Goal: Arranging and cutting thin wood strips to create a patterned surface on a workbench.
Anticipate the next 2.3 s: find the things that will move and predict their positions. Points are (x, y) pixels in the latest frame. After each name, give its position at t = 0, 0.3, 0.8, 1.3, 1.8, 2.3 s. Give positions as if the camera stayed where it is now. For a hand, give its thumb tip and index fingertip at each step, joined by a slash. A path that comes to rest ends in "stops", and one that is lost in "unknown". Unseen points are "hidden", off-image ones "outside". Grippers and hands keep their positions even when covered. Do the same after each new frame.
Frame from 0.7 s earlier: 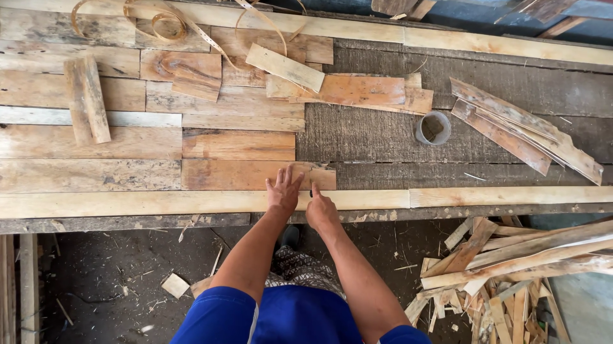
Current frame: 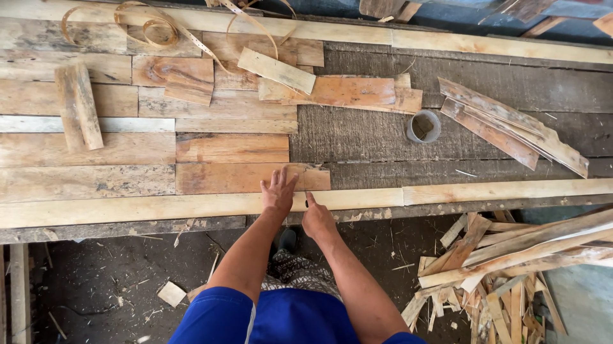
red utility knife: (307, 201) (312, 197) (334, 169) (331, 166) (319, 164) (340, 170)
right hand: (310, 211)/(312, 190) (315, 209)/(317, 190) (325, 178)/(333, 181) (325, 177)/(333, 176) (313, 177)/(319, 177) (331, 176)/(338, 177)

